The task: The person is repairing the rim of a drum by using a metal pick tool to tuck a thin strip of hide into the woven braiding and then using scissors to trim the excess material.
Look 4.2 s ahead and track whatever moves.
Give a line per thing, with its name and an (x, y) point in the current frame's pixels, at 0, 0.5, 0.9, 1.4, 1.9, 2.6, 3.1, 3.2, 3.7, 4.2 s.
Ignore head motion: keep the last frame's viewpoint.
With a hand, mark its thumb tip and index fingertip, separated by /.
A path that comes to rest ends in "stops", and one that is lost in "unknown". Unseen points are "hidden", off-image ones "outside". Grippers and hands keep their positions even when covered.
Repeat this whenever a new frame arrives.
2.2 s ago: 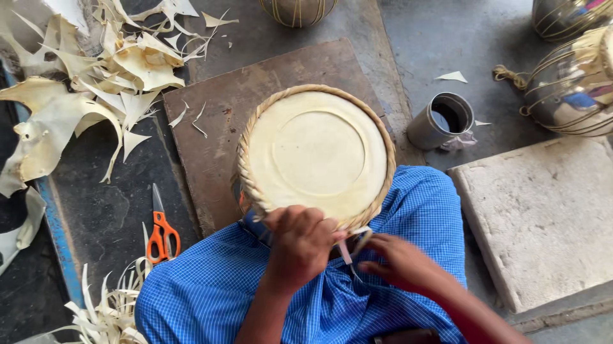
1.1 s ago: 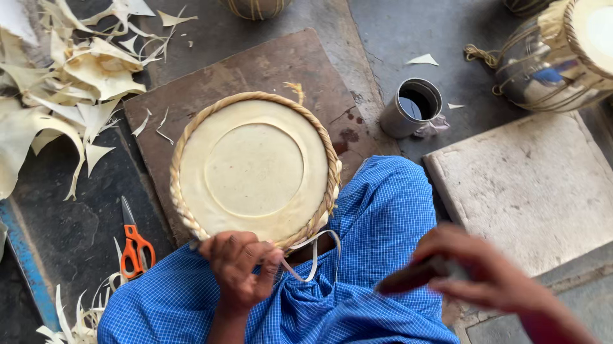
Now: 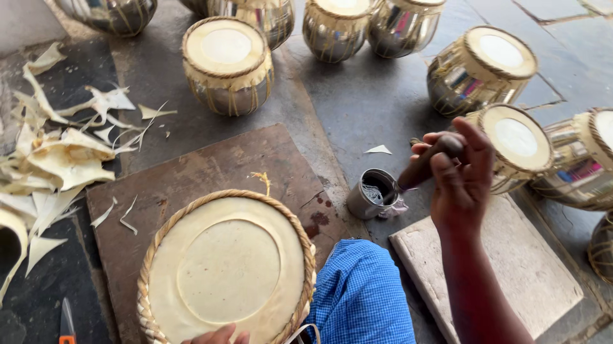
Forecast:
drum with cream hide head and braided rim: (228, 271) (210, 292) (209, 289) (205, 288) (199, 282) (220, 310) stops
metal pick with wooden handle: (421, 168) (284, 261) (240, 284) (193, 327) outside outside stops
left hand: (247, 330)/(233, 325) outside/(224, 340) outside/(229, 343) outside/(218, 335) outside outside outside outside outside outside
right hand: (436, 158)/(453, 126) (313, 224)/(296, 213) (264, 257)/(251, 257) (210, 303)/(212, 313) (178, 343)/outside outside outside outside outside outside

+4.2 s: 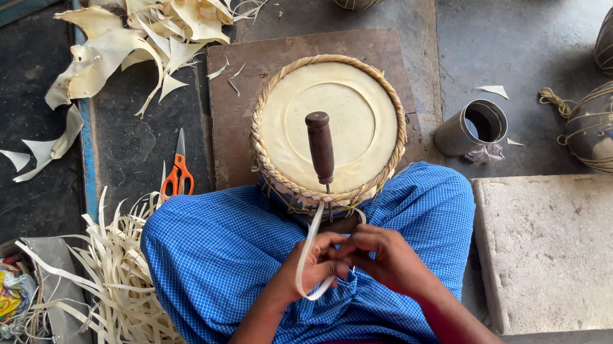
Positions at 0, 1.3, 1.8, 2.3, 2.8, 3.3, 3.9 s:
drum with cream hide head and braided rim: (328, 134) (328, 134) (328, 134) (328, 134) (326, 124) (320, 106) (320, 114)
metal pick with wooden handle: (321, 153) (321, 153) (321, 153) (321, 153) (333, 153) (328, 126) hidden
thin white hide strip: (303, 285) (322, 251) (323, 251) (321, 246) (328, 233) (330, 222) (324, 219)
left hand: (349, 264)/(353, 244) (324, 222)/(327, 220) (333, 225)/(333, 223) (333, 225)/(334, 216) (329, 219)/(315, 215) (337, 202)/(343, 184) (337, 201)/(334, 178)
right hand: (348, 261)/(342, 252) (348, 230)/(344, 214) (342, 228)/(340, 215) (349, 205)/(356, 193) (331, 103)/(318, 100) (320, 120)/(326, 97) (360, 276)/(338, 256)

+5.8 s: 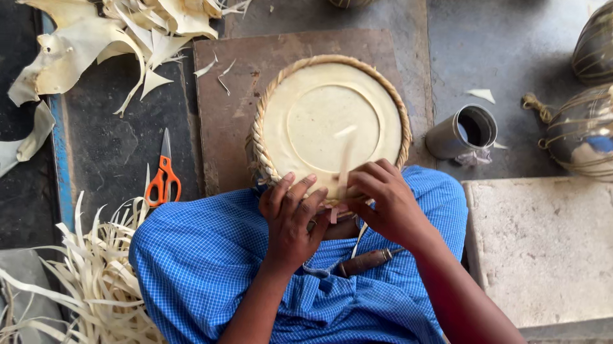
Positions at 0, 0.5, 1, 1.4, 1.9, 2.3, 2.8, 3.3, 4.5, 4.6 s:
metal pick with wooden handle: (372, 260) (372, 260) (372, 260) (387, 266) (539, 117) (515, 109) (436, 139) (381, 131) (338, 142) (338, 142)
thin white hide strip: (345, 167) (321, 157) (347, 133) (367, 115) stops
thin white hide strip: (360, 237) (360, 237) (360, 237) (360, 237) (360, 237) (360, 237) (360, 237) (360, 237) (360, 237) (340, 213)
left hand: (331, 212)/(324, 193) (335, 210)/(327, 198) (334, 208)/(326, 202) (329, 207)/(319, 197) (332, 193)/(323, 187) (335, 185)/(326, 183) (339, 182)/(333, 179) (336, 176)/(330, 177) (305, 197)/(302, 192) (313, 209)/(312, 208)
right hand: (346, 205)/(349, 188) (345, 211)/(339, 190) (346, 185)/(356, 180) (362, 273)/(363, 261) (524, 125)/(562, 113) (504, 135)/(528, 124) (407, 132)/(434, 95) (389, 118)/(401, 83) (383, 191)/(384, 186) (352, 233)/(354, 211)

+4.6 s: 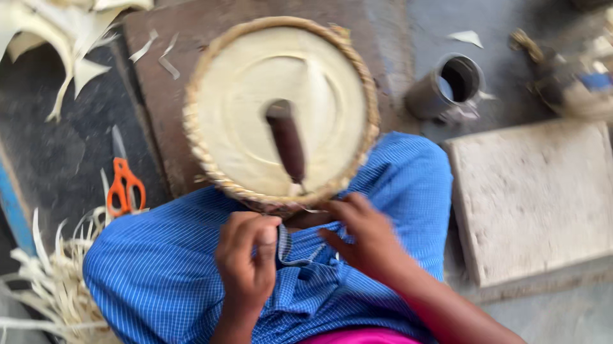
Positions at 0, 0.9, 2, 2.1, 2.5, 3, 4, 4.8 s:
drum with cream hide head and braided rim: (281, 116) (281, 116) (281, 116) (281, 116) (281, 116) (281, 116) (289, 118) (294, 127)
metal pick with wooden handle: (286, 145) (286, 145) (286, 145) (286, 145) (286, 145) (286, 145) (310, 146) (346, 279)
thin white hide strip: (316, 210) (306, 256) (298, 247) (297, 247) (297, 252) (298, 247) (309, 253) (329, 261)
left hand: (275, 225)/(277, 220) (297, 229)/(304, 218) (301, 216)/(303, 211) (304, 216)/(306, 211) (313, 215)/(314, 216) (303, 222)/(307, 214) (314, 212)/(324, 200) (312, 214)/(297, 199)
right hand: (328, 236)/(329, 212) (351, 230)/(349, 225) (339, 235)/(340, 227) (338, 234)/(338, 227) (323, 225)/(322, 206) (330, 209)/(341, 188) (302, 105)/(293, 104) (362, 271)/(352, 258)

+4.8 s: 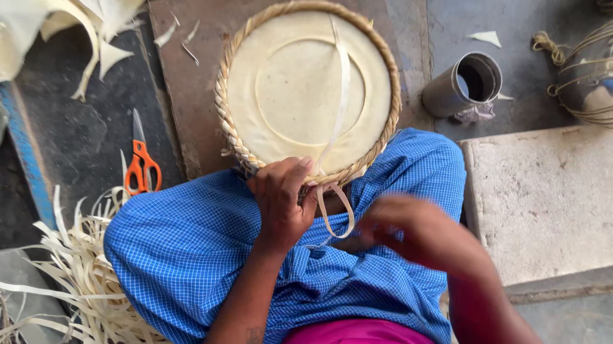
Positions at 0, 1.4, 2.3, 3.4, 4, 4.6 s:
drum with cream hide head and braided rim: (308, 96) (302, 86) (323, 82) (315, 84) (303, 82) (297, 82)
metal pick with wooden handle: (352, 245) (352, 245) (507, 157) (489, 106) (425, 115) (429, 162)
thin white hide strip: (337, 225) (339, 172) (343, 83) stops
left hand: (322, 182)/(309, 163) (322, 183)/(313, 180) (339, 179)/(330, 164) (343, 184)/(330, 170) (341, 182)/(326, 170) (338, 180)/(322, 167)
right hand: (367, 241)/(357, 228) (324, 154)/(327, 148) (475, 162)/(495, 150) (565, 66)/(521, 64) (478, 89)/(468, 35) (446, 169)/(401, 146)

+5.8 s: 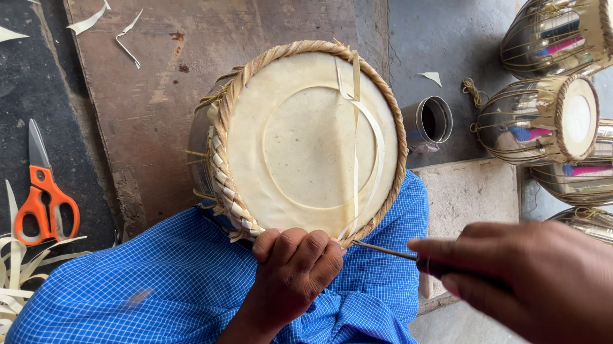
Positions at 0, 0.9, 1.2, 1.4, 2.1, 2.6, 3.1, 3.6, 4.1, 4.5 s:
metal pick with wooden handle: (445, 266) (445, 279) (441, 273) (447, 267) (440, 285) (410, 304) (400, 307) (405, 301) (401, 297) (401, 294)
left hand: (338, 253)/(337, 248) (342, 253)/(336, 248) (343, 253)/(334, 249) (343, 251)/(334, 249) stops
right hand: (455, 286)/(414, 253) (448, 290)/(414, 259) (453, 309)/(409, 273) (452, 285)/(412, 255) (442, 313)/(411, 271) (408, 327)/(400, 290) (397, 319)/(396, 283) (405, 314)/(403, 277) (396, 315)/(396, 278) (398, 305)/(390, 270)

